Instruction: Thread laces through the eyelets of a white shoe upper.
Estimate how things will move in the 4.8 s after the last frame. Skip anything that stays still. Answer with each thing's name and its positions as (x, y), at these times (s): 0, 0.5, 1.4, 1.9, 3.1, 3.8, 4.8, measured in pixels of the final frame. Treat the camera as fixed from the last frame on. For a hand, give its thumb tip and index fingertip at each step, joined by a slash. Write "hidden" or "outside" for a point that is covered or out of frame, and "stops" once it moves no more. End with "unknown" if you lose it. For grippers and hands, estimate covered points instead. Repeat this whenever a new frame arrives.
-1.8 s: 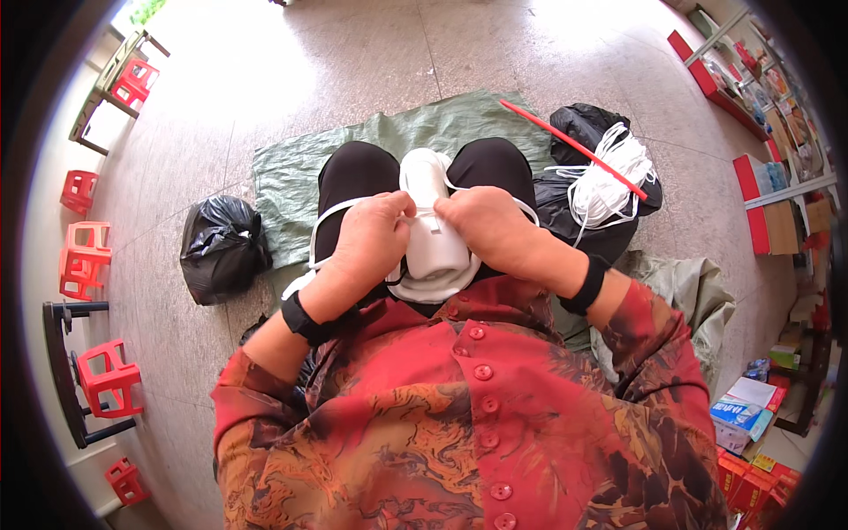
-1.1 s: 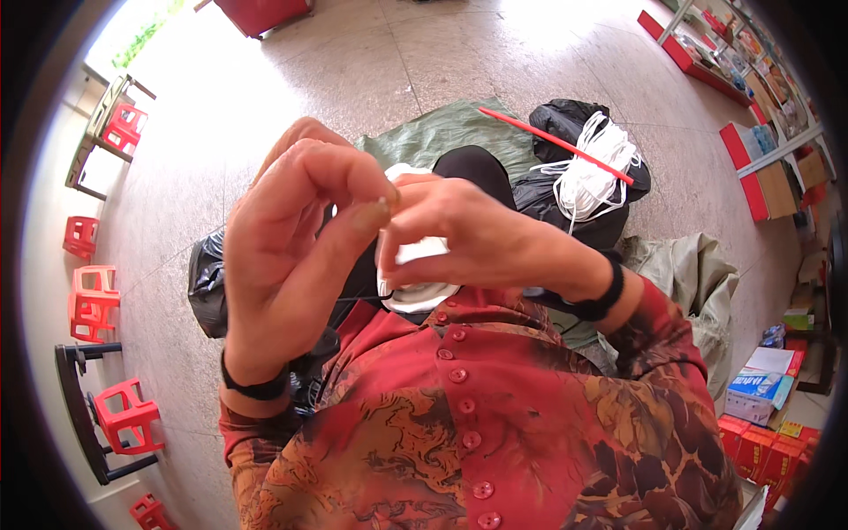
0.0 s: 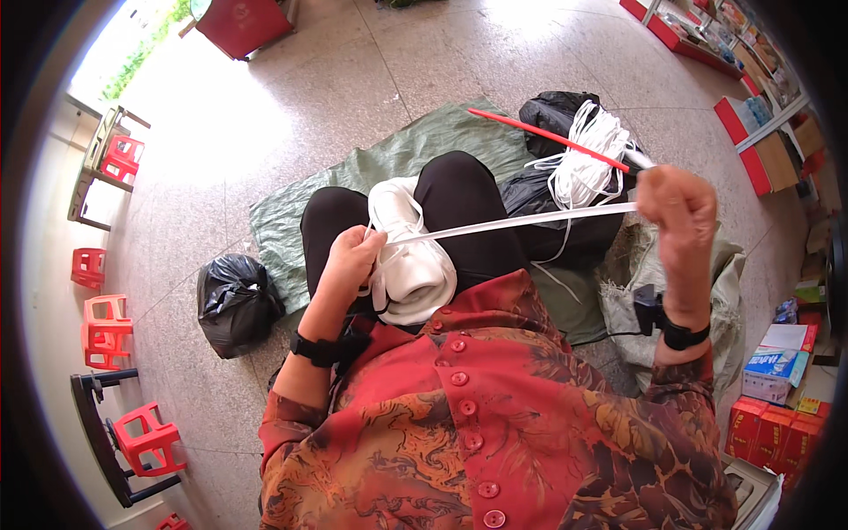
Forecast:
white shoelace: (437, 235) (419, 236) (422, 214) (412, 232) (394, 243) (394, 243) (403, 242)
left hand: (384, 237)/(382, 250) (392, 212)/(391, 218) (414, 224)/(419, 224) (228, 250)/(232, 277) (365, 259)/(368, 255) (366, 257)/(366, 255) (373, 266)/(373, 252)
right hand: (654, 171)/(658, 213) (468, 264)/(464, 251) (402, 95)/(390, 109) (670, 101)/(667, 98) (424, 239)/(429, 237) (429, 237)/(436, 236) (440, 245)/(440, 245)

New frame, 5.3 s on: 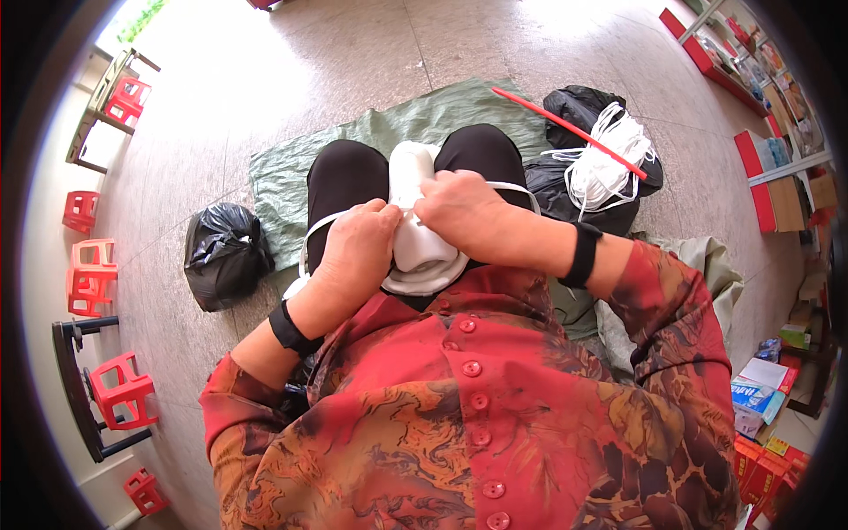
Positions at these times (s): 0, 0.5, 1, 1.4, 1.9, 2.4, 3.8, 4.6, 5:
white shoelace: (408, 212) (469, 201) (449, 205) (450, 207) (437, 207) (407, 210) (423, 215) (431, 211) (436, 209)
left hand: (391, 226)/(392, 223) (444, 229)/(447, 225) (395, 218)/(392, 218) (399, 221)/(400, 210) (417, 218)/(425, 196) (377, 137)/(378, 131) (406, 225)/(401, 217) (291, 248)/(291, 252) (409, 202)/(401, 199)
right hand: (435, 218)/(432, 214) (514, 142)/(508, 144) (493, 177)/(490, 185) (491, 179)/(486, 186) (464, 210)/(461, 202) (443, 218)/(436, 208) (431, 217)/(431, 210) (658, 157)/(654, 179) (666, 201)/(668, 212)

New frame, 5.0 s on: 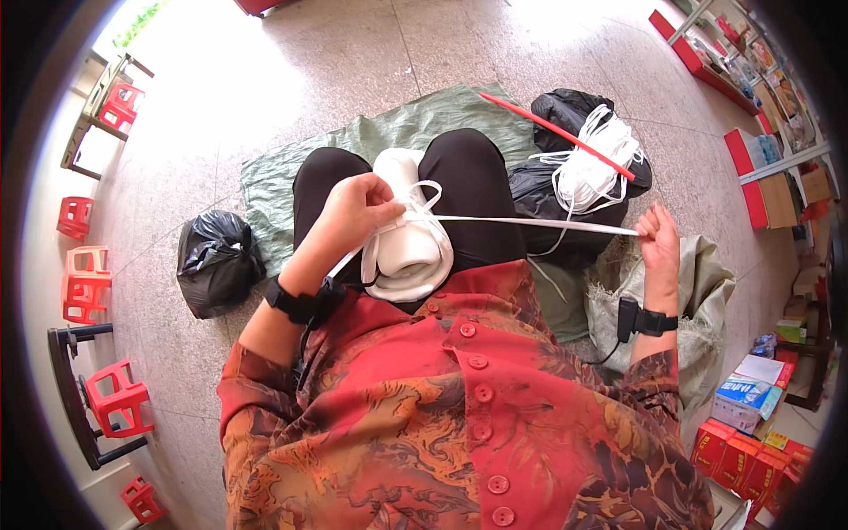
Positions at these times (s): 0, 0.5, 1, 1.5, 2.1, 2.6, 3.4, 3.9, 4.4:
white shoelace: (421, 215) (406, 213) (415, 216) (382, 166) (399, 225) (403, 225) (397, 221) (404, 209) (410, 211)
left hand: (395, 208)/(387, 206) (413, 167)/(408, 175) (440, 178)/(433, 185) (322, 190)/(328, 228) (382, 264)/(386, 230) (386, 261)/(388, 236) (342, 243)/(332, 235) (371, 221)/(371, 218) (292, 251)/(307, 220)
right hand: (652, 200)/(655, 211) (431, 253)/(427, 233) (338, 287)/(352, 281) (408, 146)/(409, 157) (417, 217)/(427, 219) (433, 216)/(435, 211) (452, 190)/(452, 194) (464, 141)/(450, 137) (589, 127)/(578, 117)

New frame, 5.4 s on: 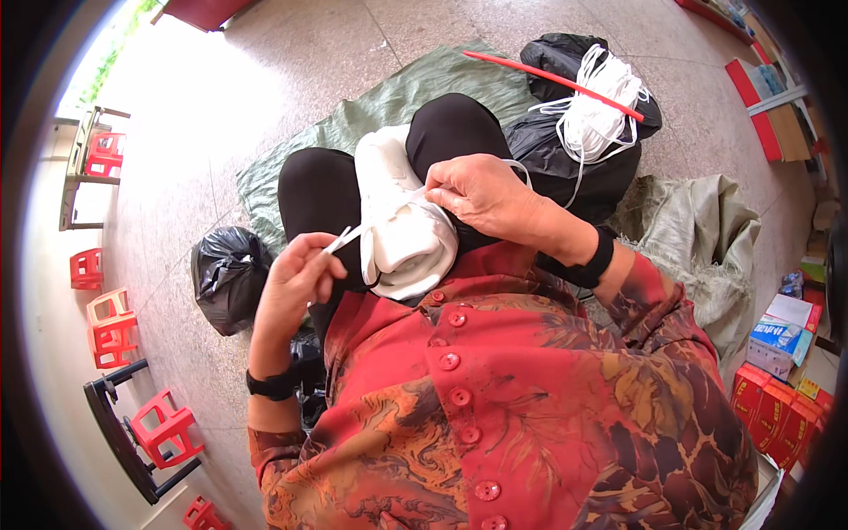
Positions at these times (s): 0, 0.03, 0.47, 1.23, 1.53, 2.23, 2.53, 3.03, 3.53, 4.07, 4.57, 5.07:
white shoelace: (391, 209) (390, 210) (393, 216) (389, 218) (389, 219) (403, 205) (407, 202) (356, 237) (373, 207) (423, 210) (434, 209) (411, 202)
white shoe upper: (404, 223) (403, 223) (404, 222) (399, 225) (397, 226) (405, 219) (410, 218) (388, 235) (388, 235) (404, 223) stops
left hand: (315, 251)/(328, 243) (327, 249)/(338, 243) (353, 232)/(353, 227) (352, 233)/(352, 230) (352, 231)/(355, 230) (366, 244)/(366, 221) (374, 240)/(382, 220) (320, 232)/(325, 222) (366, 222)/(382, 240) (383, 198)/(373, 196) (371, 207)/(372, 225) (417, 193)/(418, 189)
right hand: (430, 197)/(436, 194) (430, 197)/(434, 194) (418, 196)/(427, 191) (429, 204)/(435, 201) (428, 204)/(435, 201) (443, 206)/(439, 200) (442, 208)/(434, 200) (389, 275)/(398, 270) (358, 179)/(369, 193) (550, 158)/(578, 205) (636, 147)/(634, 185) (408, 270)/(398, 247)

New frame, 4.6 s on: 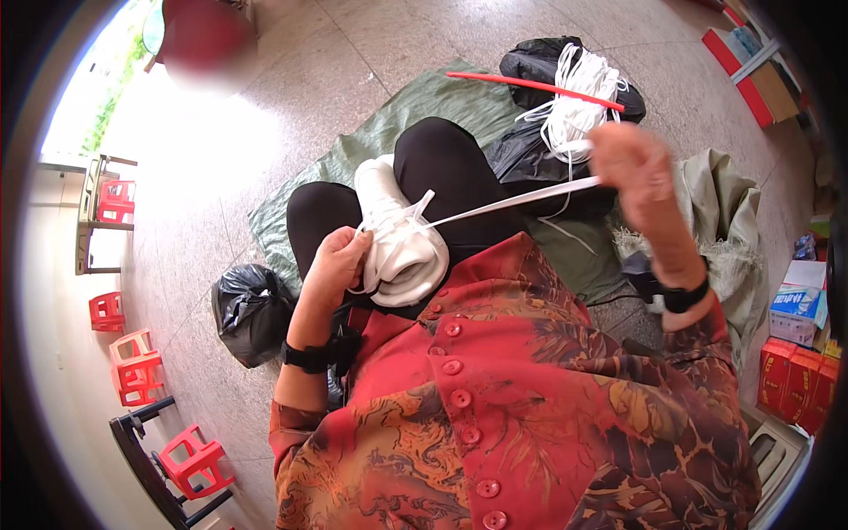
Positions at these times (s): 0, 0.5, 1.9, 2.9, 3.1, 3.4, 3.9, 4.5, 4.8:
white shoelace: (421, 225) (405, 222) (393, 185) (359, 244) (368, 242) (377, 245) (385, 232) (385, 236) (400, 221)
white shoe upper: (400, 240) (394, 239) (397, 248) (383, 248) (385, 246) (391, 243) (396, 242) (396, 242) (390, 244)
left hand: (370, 231)/(373, 248) (410, 214)/(412, 210) (382, 200)/(393, 209) (232, 268)/(231, 285) (235, 266)/(234, 282) (264, 259)/(282, 269) (344, 267)/(350, 263) (351, 260)/(354, 255) (351, 258)/(353, 255)
right hand: (593, 136)/(601, 173) (408, 285)/(396, 265) (368, 133)/(398, 147) (439, 225)/(440, 227) (437, 218)/(437, 219) (430, 217)/(433, 218) (428, 225)/(437, 222) (418, 229)/(426, 230) (417, 232)/(426, 231)

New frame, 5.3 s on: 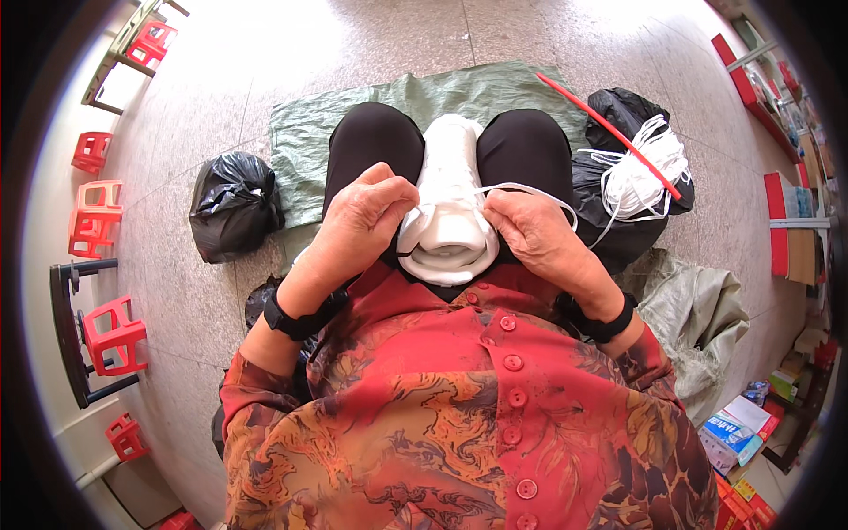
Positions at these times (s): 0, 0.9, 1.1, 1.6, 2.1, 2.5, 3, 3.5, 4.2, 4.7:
white shoelace: (457, 197) (460, 198) (462, 195) (483, 187) (497, 236) (457, 213) (477, 225) (477, 229) (465, 222) (438, 206)
left hand: (408, 202)/(412, 201) (415, 218)/(421, 211) (422, 228)/(420, 205) (422, 231)/(432, 216) (464, 236)/(468, 234) (447, 225)/(445, 242) (427, 209)/(419, 191) (431, 195)/(425, 209) (452, 195)/(442, 190) (450, 208)/(450, 196)
right hand: (489, 215)/(496, 216) (485, 219)/(492, 214) (485, 229)/(498, 214) (488, 232)/(484, 219) (473, 296)/(485, 288) (448, 196)/(467, 216) (576, 223)/(590, 270) (565, 225)/(575, 267) (508, 271)/(507, 260) (444, 258)/(443, 239)

